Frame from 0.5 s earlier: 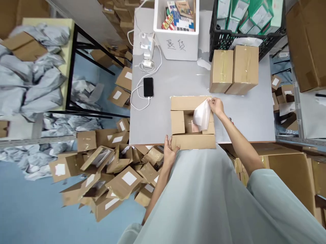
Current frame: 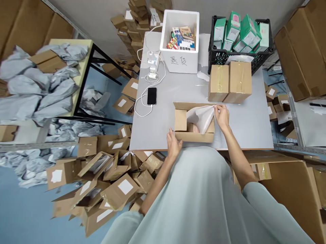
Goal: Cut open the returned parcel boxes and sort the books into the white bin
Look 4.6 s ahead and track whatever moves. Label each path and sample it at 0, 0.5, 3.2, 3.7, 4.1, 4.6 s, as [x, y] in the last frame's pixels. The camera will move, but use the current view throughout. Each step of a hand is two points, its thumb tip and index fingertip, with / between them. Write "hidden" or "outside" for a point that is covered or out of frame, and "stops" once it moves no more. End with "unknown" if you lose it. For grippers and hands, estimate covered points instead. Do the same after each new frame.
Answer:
taped cardboard parcel box: [194, 123] [192, 125] [185, 133] [190, 126] stops
white packing paper: [201, 118] [198, 120] [208, 128] [214, 127] [208, 125] [209, 126]
small pink book: [192, 127] hidden [197, 130] [193, 127] [172, 130] [163, 135]
left hand: [182, 139]/[171, 127] [202, 130]/[204, 126] [197, 128]/[197, 127] [185, 131]/[188, 131] [165, 136]/[165, 136] [164, 141]/[165, 140]
right hand: [215, 105]/[212, 107] [202, 127]/[197, 125] [210, 129]/[211, 125] [222, 126]/[224, 127] [211, 127]/[207, 123] [215, 133]/[211, 131]

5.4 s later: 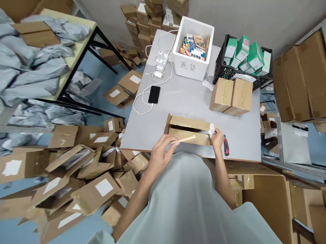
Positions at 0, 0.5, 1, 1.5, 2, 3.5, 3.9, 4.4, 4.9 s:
white packing paper: [212, 129] [204, 133] [193, 144] [193, 132] [181, 132] hidden hidden hidden hidden
small pink book: [183, 140] [172, 135] [165, 140] [163, 147] [158, 148] [173, 137] [174, 142] [165, 136] [170, 139]
left hand: [177, 143]/[178, 142] [164, 137]/[166, 138] [157, 143]/[160, 143] [154, 149]/[157, 148] [149, 149]/[152, 148] [171, 150]/[175, 142] [165, 144]/[171, 143] [157, 143]/[163, 140] [162, 144]/[166, 137]
right hand: [212, 134]/[210, 132] [203, 133]/[202, 133] [189, 149]/[191, 149] [187, 135]/[189, 137] [189, 147]/[193, 138] [176, 140]/[175, 136] [182, 141]/[180, 135] [173, 150]/[175, 139] [173, 148]/[175, 142]

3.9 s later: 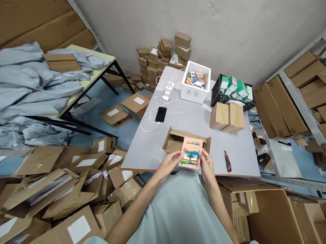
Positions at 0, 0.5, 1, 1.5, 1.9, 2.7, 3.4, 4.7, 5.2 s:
small pink book: [191, 153] [184, 147] [189, 149] [190, 150] [189, 149] [192, 153] [189, 155] [187, 158] [186, 150]
left hand: [185, 154]/[187, 155] [180, 153]/[180, 152] [181, 155]/[183, 149] [185, 157]/[186, 153] [188, 159]/[189, 155] [182, 156]/[183, 154] [177, 153]/[179, 152] [179, 154]/[175, 162] [178, 157]/[175, 149]
right hand: [199, 151]/[194, 148] [191, 160]/[191, 151] [193, 157]/[190, 154] [197, 158]/[195, 153] [190, 162]/[190, 153] [197, 157]/[193, 155] [194, 156]/[193, 152] [194, 157]/[193, 160] [192, 158]/[191, 154]

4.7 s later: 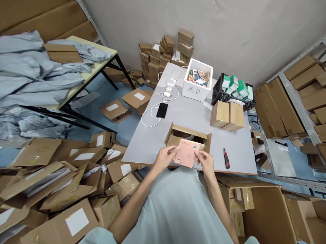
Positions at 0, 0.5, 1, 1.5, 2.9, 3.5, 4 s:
small pink book: [187, 153] [187, 145] [190, 145] [191, 150] [186, 150] [194, 94] [199, 76]
left hand: [181, 147]/[177, 155] [180, 150]/[177, 143] [187, 158]/[190, 155] [185, 152]/[184, 152] [183, 150]/[182, 148] [192, 90]/[187, 84] [160, 123]/[160, 122]
right hand: [196, 151]/[193, 154] [194, 152]/[192, 149] [187, 152]/[185, 153] [196, 150]/[193, 148] [195, 151]/[194, 144] [211, 97]/[211, 95] [213, 136]/[212, 136]

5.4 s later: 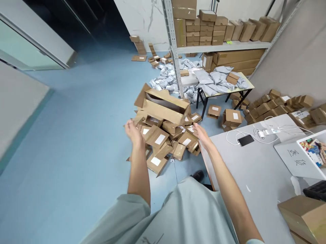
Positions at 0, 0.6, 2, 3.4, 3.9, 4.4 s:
taped cardboard parcel box: [163, 106] [159, 135] stops
taped cardboard parcel box: [317, 229] [317, 229] outside outside outside outside
left hand: [135, 119]/[137, 119] [206, 145]/[203, 145] [264, 213]/[252, 201] unknown
right hand: [196, 125]/[192, 124] [220, 172]/[218, 176] outside [312, 231]/outside unknown

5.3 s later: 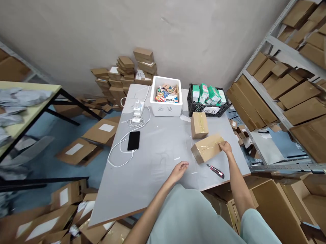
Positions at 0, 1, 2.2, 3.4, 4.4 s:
taped cardboard parcel box: [208, 148] [185, 161] [181, 171] [174, 172] [178, 171]
red and black utility knife: [216, 171] [214, 167] [206, 171] [171, 175] [171, 176]
left hand: [190, 166]/[188, 165] [169, 170]/[165, 170] [165, 183]/[159, 176] [163, 183]/[166, 169] [167, 181]/[165, 169]
right hand: [220, 143]/[224, 143] [214, 170]/[215, 167] [204, 166]/[206, 168] [178, 174]/[173, 174] [175, 176]/[171, 177]

